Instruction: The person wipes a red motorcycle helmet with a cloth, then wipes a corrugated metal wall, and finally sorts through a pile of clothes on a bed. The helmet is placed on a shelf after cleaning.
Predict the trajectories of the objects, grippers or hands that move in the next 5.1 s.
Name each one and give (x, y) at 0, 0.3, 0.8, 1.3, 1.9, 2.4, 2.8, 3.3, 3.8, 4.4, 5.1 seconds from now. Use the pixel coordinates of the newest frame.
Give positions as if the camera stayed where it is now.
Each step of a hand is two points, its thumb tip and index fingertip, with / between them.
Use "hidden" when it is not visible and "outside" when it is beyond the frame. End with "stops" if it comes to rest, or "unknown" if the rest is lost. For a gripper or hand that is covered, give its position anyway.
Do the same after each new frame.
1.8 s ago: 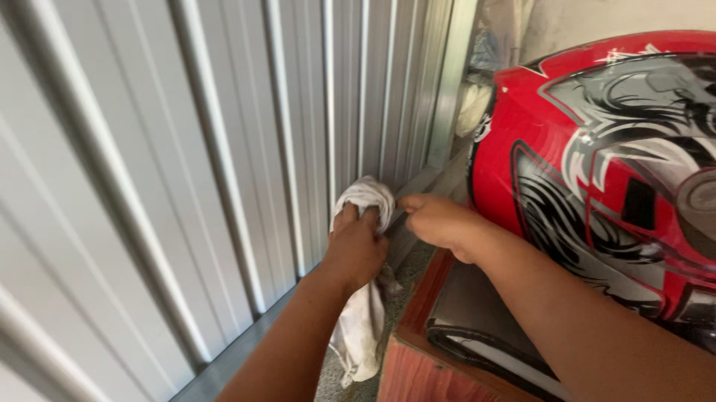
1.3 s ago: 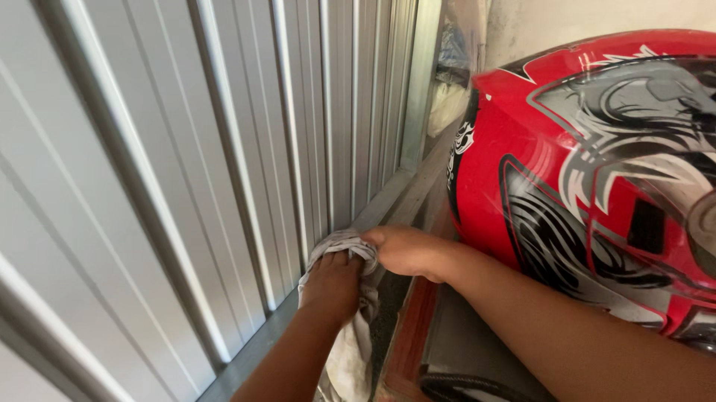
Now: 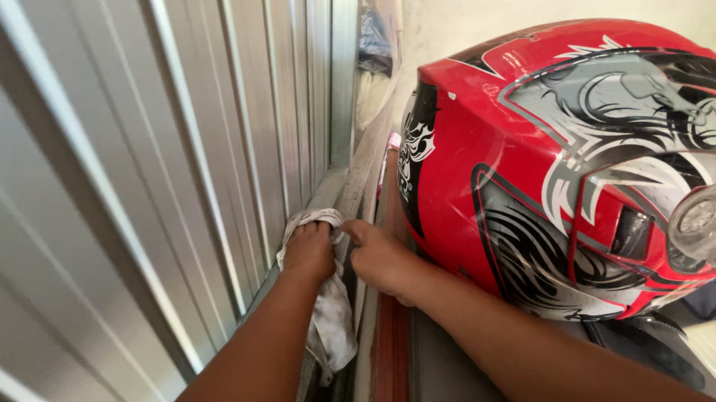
dirty white cloth: (327, 285) (321, 296) (345, 298) (364, 290) (354, 288) (358, 317) (330, 302) (320, 314) (322, 240) (268, 83) (295, 158)
left hand: (327, 254)/(324, 225) (320, 275)/(315, 252) (372, 247)/(378, 225) (396, 246)/(402, 230) (385, 237)/(388, 240) (373, 281)/(373, 295) (297, 254)/(327, 243) (290, 221)/(321, 216) (314, 259)/(307, 238) (282, 188)/(225, 108) (285, 211)/(254, 174)
right hand: (359, 255)/(340, 228) (353, 253)/(333, 236) (394, 269)/(369, 236) (407, 282)/(382, 237) (402, 276)/(382, 254) (399, 279)/(378, 281) (378, 283)/(358, 256) (313, 255)/(321, 226) (334, 155)/(313, 162) (273, 21)/(259, 11) (288, 163)/(269, 177)

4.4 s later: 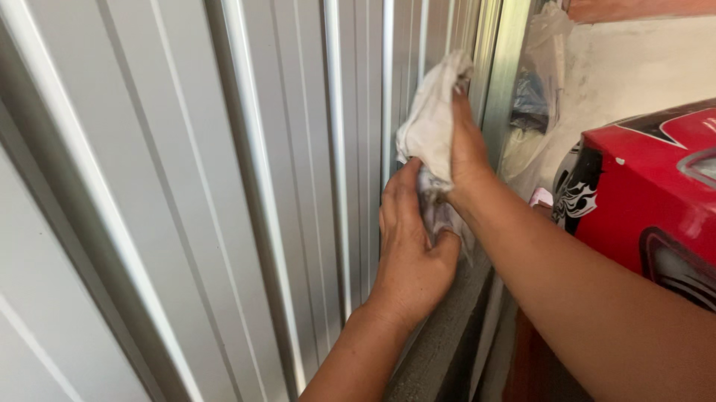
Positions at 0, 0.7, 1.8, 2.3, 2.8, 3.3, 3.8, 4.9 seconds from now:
dirty white cloth: (434, 140) (431, 203) (470, 225) (467, 238) (441, 250) (461, 270) (453, 242) (475, 240)
left hand: (442, 233)/(411, 161) (437, 253)/(412, 215) (444, 278)/(432, 232) (441, 291)/(438, 246) (443, 293)/(447, 248) (443, 290)/(446, 248) (449, 281)/(443, 241) (457, 280)/(452, 246)
right hand: (455, 93)/(439, 83) (424, 206)/(404, 216) (454, 229)/(477, 230) (447, 274)/(452, 249) (441, 288)/(439, 263) (456, 263)/(467, 245) (424, 263)/(436, 240) (467, 278)/(458, 256)

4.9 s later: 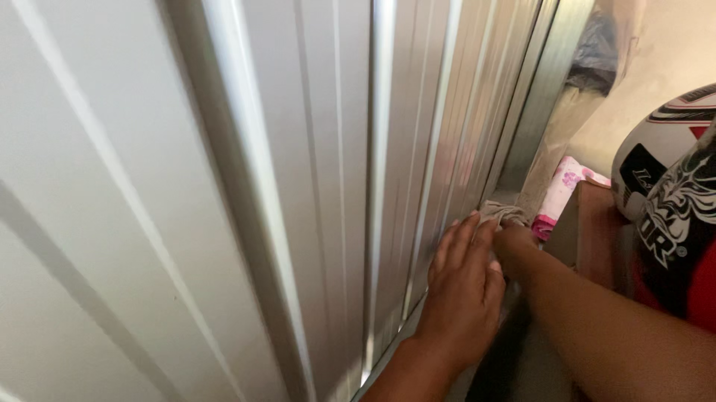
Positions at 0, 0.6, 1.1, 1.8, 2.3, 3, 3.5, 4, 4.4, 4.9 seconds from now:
dirty white cloth: (503, 214) (569, 208) (545, 247) outside outside hidden hidden hidden hidden hidden
left hand: (494, 266)/(490, 223) (501, 273)/(497, 239) (497, 267)/(488, 234) outside/(524, 339) unknown
right hand: (489, 255)/(481, 230) (516, 242)/(569, 210) (501, 270)/(515, 244) outside/(502, 387) outside unknown

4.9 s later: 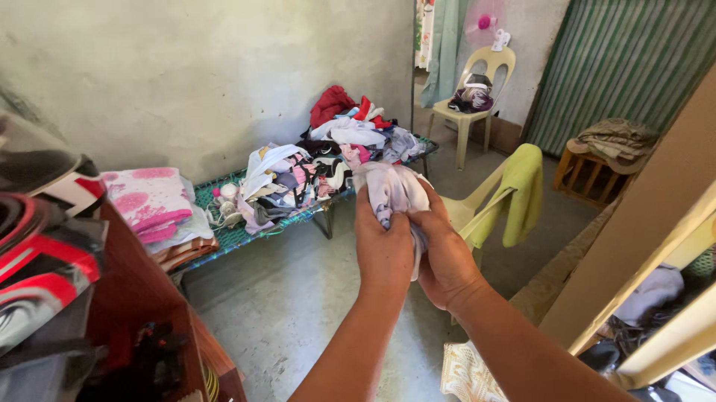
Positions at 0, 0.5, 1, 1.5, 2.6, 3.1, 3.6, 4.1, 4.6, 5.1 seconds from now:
dirty white cloth: (394, 197) (424, 178) (414, 156) (435, 184) (450, 192) (448, 194) (482, 233) (491, 280) (465, 244) hidden
left hand: (398, 215)/(380, 179) (428, 204)/(418, 182) (426, 188)/(425, 173) (440, 207)/(442, 195) (457, 220)/(452, 202) (444, 222)/(444, 198) (445, 224)/(441, 209) (444, 227)/(442, 217) (417, 177)/(411, 185) (338, 142)/(334, 138)
right hand: (413, 213)/(409, 177) (444, 195)/(451, 178) (437, 184)/(443, 160) (458, 203)/(470, 196) (471, 210)/(485, 199) (462, 217)/(474, 203) (474, 252)/(489, 234) (456, 300)/(470, 295) (424, 186)/(417, 181) (342, 146)/(336, 139)

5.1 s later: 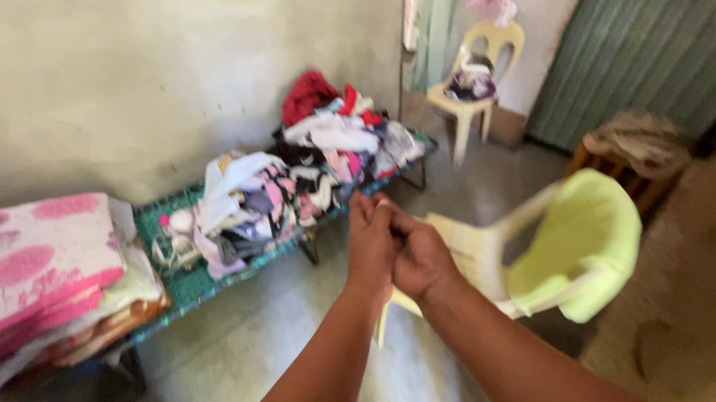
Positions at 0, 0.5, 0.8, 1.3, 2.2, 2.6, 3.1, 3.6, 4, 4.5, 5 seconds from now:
left hand: (383, 207)/(370, 192) (287, 142)/(291, 150) (258, 122)/(271, 131) (253, 90)/(254, 96) (259, 69)/(254, 69) (273, 63)/(261, 60) (275, 71)/(262, 67) (286, 69)/(274, 68) (295, 63)/(284, 60) (304, 60)/(295, 57) (298, 58)/(289, 53)
right hand: (390, 214)/(376, 199) (295, 166)/(286, 153) (269, 143)/(257, 130) (265, 90)/(252, 87) (265, 66)/(259, 65) (274, 58)/(268, 59) (276, 67)/(268, 67) (285, 64)/(276, 67) (291, 55)/(282, 58) (301, 54)/(294, 56) (295, 53)/(291, 54)

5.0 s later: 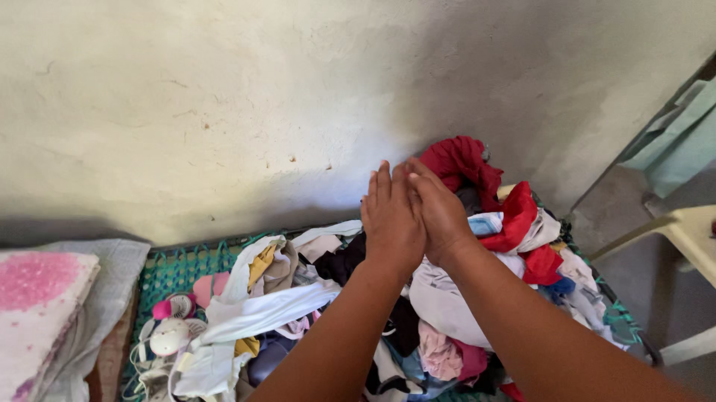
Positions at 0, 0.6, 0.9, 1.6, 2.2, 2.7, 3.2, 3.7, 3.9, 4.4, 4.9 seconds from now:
left hand: (415, 193)/(401, 166) (383, 188)/(365, 161) (383, 186)/(364, 159) (385, 187)/(370, 167) (379, 189)/(364, 170) (377, 191)/(360, 173) (380, 200)/(360, 182) (401, 235)/(383, 218) (405, 247)/(388, 229) (405, 258)/(391, 243) (418, 289)/(405, 269)
right hand: (414, 178)/(406, 161) (390, 177)/(394, 154) (397, 177)/(402, 151) (400, 182)/(401, 164) (394, 185)/(389, 168) (391, 185)/(383, 169) (390, 191)/(381, 175) (409, 227)/(401, 209) (412, 236)/(404, 221) (412, 248)/(406, 231) (419, 272)/(412, 250)

